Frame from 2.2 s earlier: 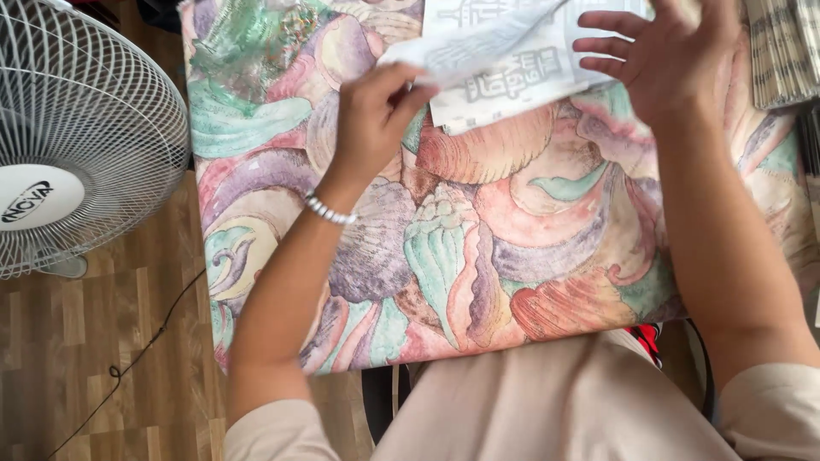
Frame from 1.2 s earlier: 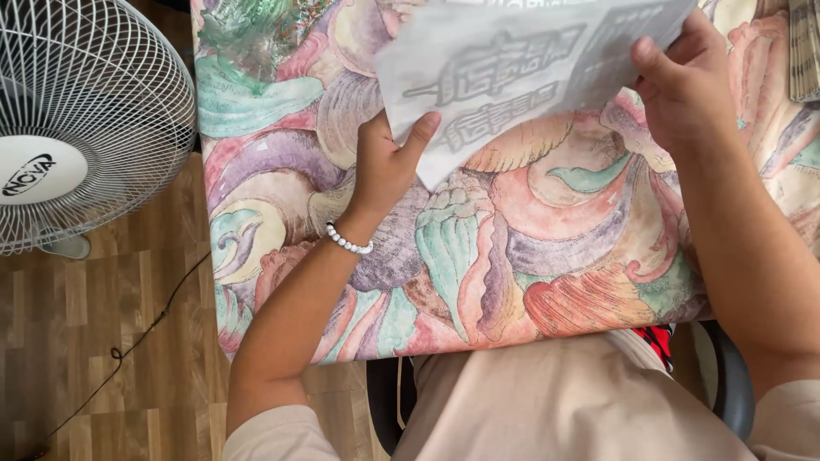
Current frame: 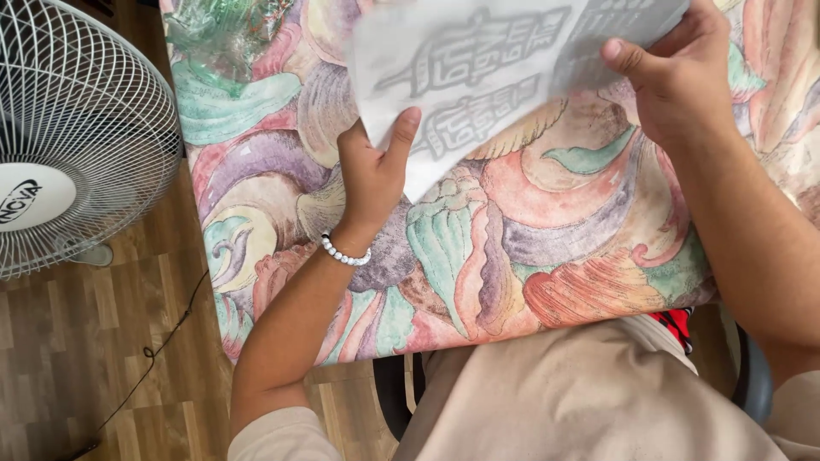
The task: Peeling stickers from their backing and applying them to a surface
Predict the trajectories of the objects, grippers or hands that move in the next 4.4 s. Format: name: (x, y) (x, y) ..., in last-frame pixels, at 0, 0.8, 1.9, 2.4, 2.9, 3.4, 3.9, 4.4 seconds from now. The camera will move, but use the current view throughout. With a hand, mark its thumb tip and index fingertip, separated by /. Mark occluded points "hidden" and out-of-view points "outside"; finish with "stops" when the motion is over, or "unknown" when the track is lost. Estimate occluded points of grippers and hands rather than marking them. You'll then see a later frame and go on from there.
printed shawarma paper wrapper: (506, 74) (508, 85) (525, 75) (513, 67) (496, 74) (521, 120) (535, 173) (534, 207)
left hand: (413, 115)/(411, 102) (412, 113)/(412, 113) (415, 128)/(424, 112) (407, 116)/(411, 100) (405, 121)/(417, 106) (433, 177)/(456, 178) (445, 218)/(427, 229) (445, 151)/(452, 144)
right hand: (602, 48)/(631, 4) (604, 49)/(633, 11) (579, 68)/(600, 15) (577, 73)/(596, 24) unknown

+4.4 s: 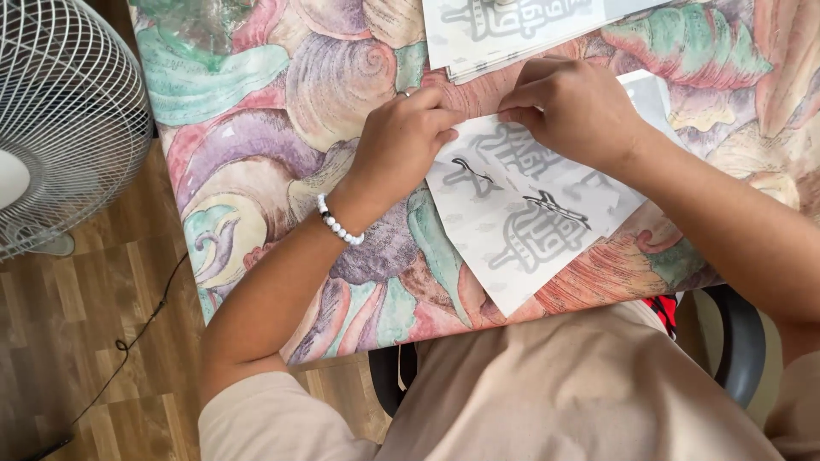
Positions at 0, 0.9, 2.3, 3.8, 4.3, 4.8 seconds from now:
left hand: (451, 132)/(459, 125) (435, 134)/(445, 135) (434, 141)/(432, 158) (462, 160)/(498, 128) (465, 168)/(494, 125) (458, 157)/(483, 126)
right hand: (511, 103)/(503, 113) (590, 100)/(575, 106) (584, 114)/(493, 125) (596, 119)/(541, 116) (676, 97)/(674, 109) (554, 140)/(555, 132)

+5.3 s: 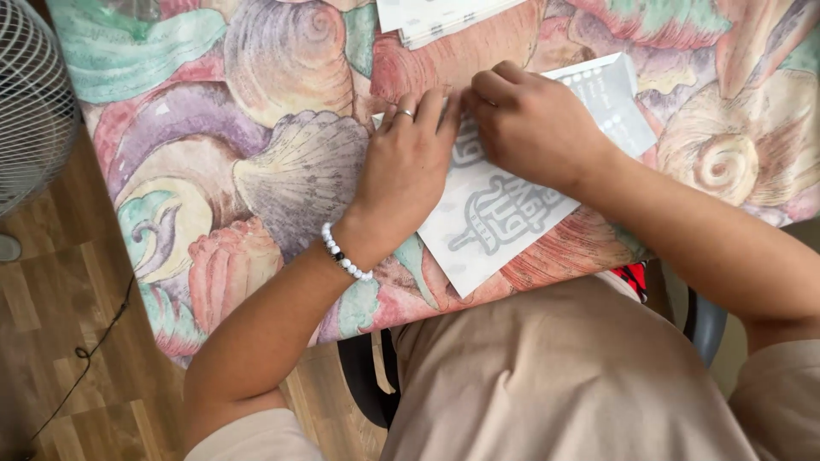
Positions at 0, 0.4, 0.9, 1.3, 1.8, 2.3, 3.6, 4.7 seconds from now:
printed shawarma paper wrapper: (512, 177) (518, 169) (530, 159) (561, 130) (607, 45) (604, 65) (530, 85) (529, 93)
left hand: (443, 129)/(458, 91) (436, 130)/(457, 97) (487, 131)/(463, 100) (524, 108)/(506, 95) (525, 90)/(526, 69) (527, 125)/(494, 160) (428, 85)/(432, 73) (407, 103)/(415, 69)
right hand: (482, 105)/(486, 108) (584, 74)/(573, 74) (640, 66)/(616, 69) (743, 24)/outside (649, 55)/(660, 39) (671, 44)/(687, 12) (524, 142)/(532, 136) (493, 192)/(500, 152)

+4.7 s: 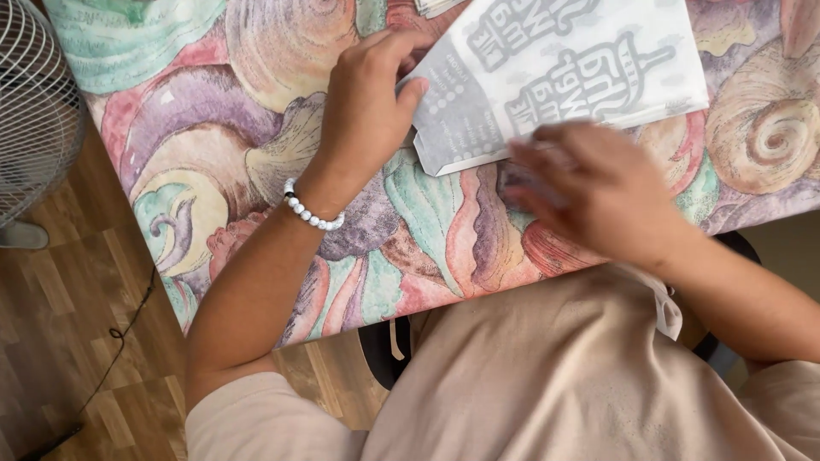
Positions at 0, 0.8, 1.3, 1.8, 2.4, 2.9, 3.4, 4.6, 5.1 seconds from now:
printed shawarma paper wrapper: (557, 70) (565, 66) (559, 73) (537, 68) (529, 65) (533, 67) (536, 71) (545, 69) (549, 73)
left hand: (422, 86)/(431, 49) (424, 93)/(423, 36) (432, 83)/(441, 26) (448, 106)/(478, 95) (436, 122)/(461, 117) (446, 141)/(466, 132) (449, 142)/(467, 139) (412, 70)/(404, 62) (410, 82)/(394, 61)

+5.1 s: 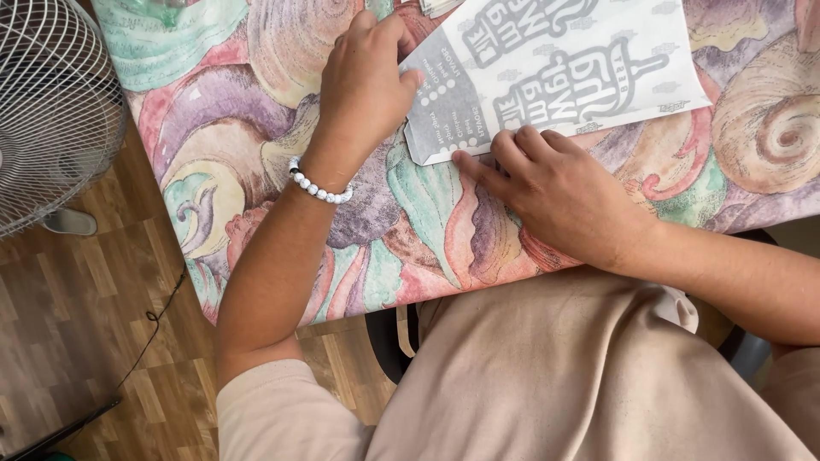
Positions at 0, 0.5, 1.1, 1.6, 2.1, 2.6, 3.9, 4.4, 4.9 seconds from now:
printed shawarma paper wrapper: (553, 67) (581, 74) (566, 85) (552, 83) (549, 89) (556, 88) (579, 80) (555, 95) (572, 87)
left hand: (419, 77)/(404, 56) (435, 130)/(443, 122) (434, 150)/(442, 150) (433, 154)/(441, 151) (438, 154)/(443, 156) (442, 157)/(454, 148) (443, 155)/(459, 139) (444, 154)/(460, 145) (448, 159)/(505, 129)
right hand: (510, 183)/(457, 155) (513, 188)/(457, 155) (491, 165)/(488, 151) (501, 148)/(490, 146) (536, 142)/(540, 142) (580, 127)/(577, 133) (532, 124)/(518, 95) (610, 47)/(594, 40) (576, 133)/(577, 134)

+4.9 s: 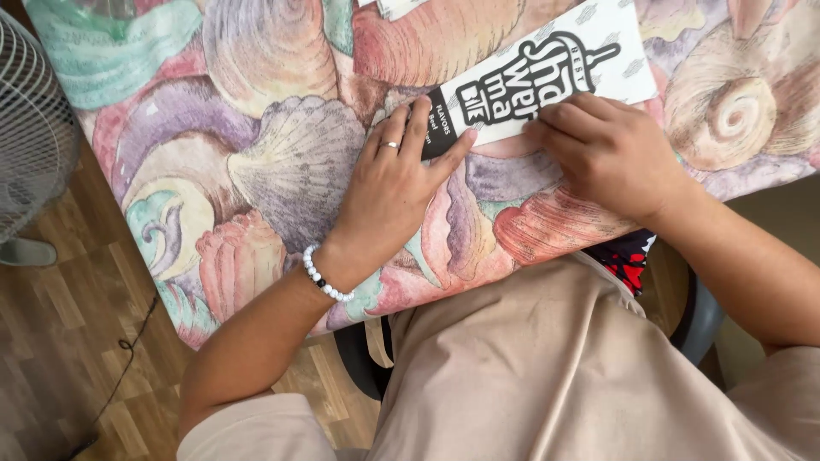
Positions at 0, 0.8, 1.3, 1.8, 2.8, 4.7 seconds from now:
printed shawarma paper wrapper: (532, 83) (529, 81) (524, 82) (527, 81) (524, 83) (661, 39)
left hand: (419, 161)/(471, 128) (412, 158)/(438, 137) (412, 164)/(446, 140) (419, 167)/(469, 132) (430, 127)/(432, 91) outside
right hand: (539, 128)/(541, 128) (604, 119)/(598, 109) (511, 68)/(488, 56) (543, 131)/(546, 127) (557, 37)/outside outside

